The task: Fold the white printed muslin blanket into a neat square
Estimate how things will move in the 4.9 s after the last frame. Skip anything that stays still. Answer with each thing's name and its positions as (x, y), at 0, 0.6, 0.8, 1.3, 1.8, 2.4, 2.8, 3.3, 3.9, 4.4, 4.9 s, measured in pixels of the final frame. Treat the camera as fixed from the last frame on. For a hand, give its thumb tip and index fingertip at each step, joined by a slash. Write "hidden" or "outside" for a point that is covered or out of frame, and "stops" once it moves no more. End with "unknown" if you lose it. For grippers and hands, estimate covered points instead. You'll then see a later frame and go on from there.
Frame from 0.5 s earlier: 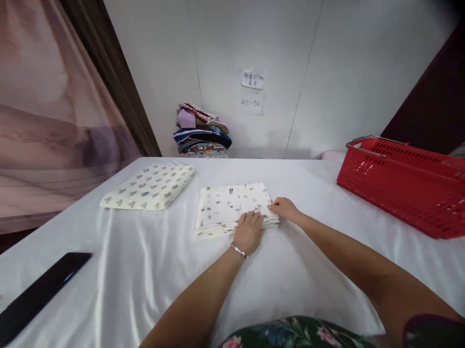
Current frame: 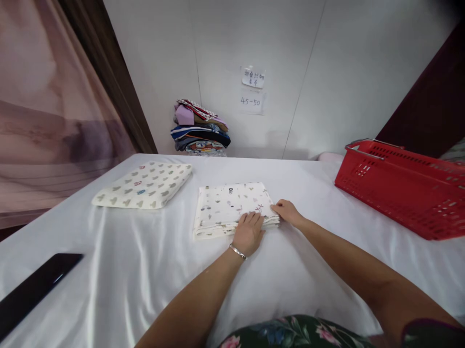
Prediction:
left hand: (263, 231)/(266, 218) (263, 227)/(263, 223) (262, 226)/(261, 225) (255, 220)/(253, 224) (254, 220)/(253, 225) (254, 221)/(253, 225) (254, 221)/(253, 225) (255, 222)/(254, 226) (218, 218)/(214, 211) (218, 217)/(214, 209) (230, 223)/(231, 221)
right hand: (272, 206)/(276, 211) (269, 207)/(273, 210) (269, 208)/(273, 212) (269, 201)/(273, 205) (264, 198)/(267, 201) (264, 195)/(266, 199) (263, 191)/(266, 196) (260, 190)/(263, 194) (257, 195)/(263, 190) (254, 219)/(252, 210) (257, 223)/(251, 224)

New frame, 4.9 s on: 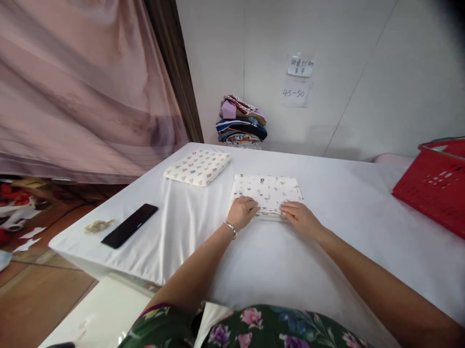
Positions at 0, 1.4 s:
left hand: (258, 207)/(259, 206) (265, 224)/(267, 207)

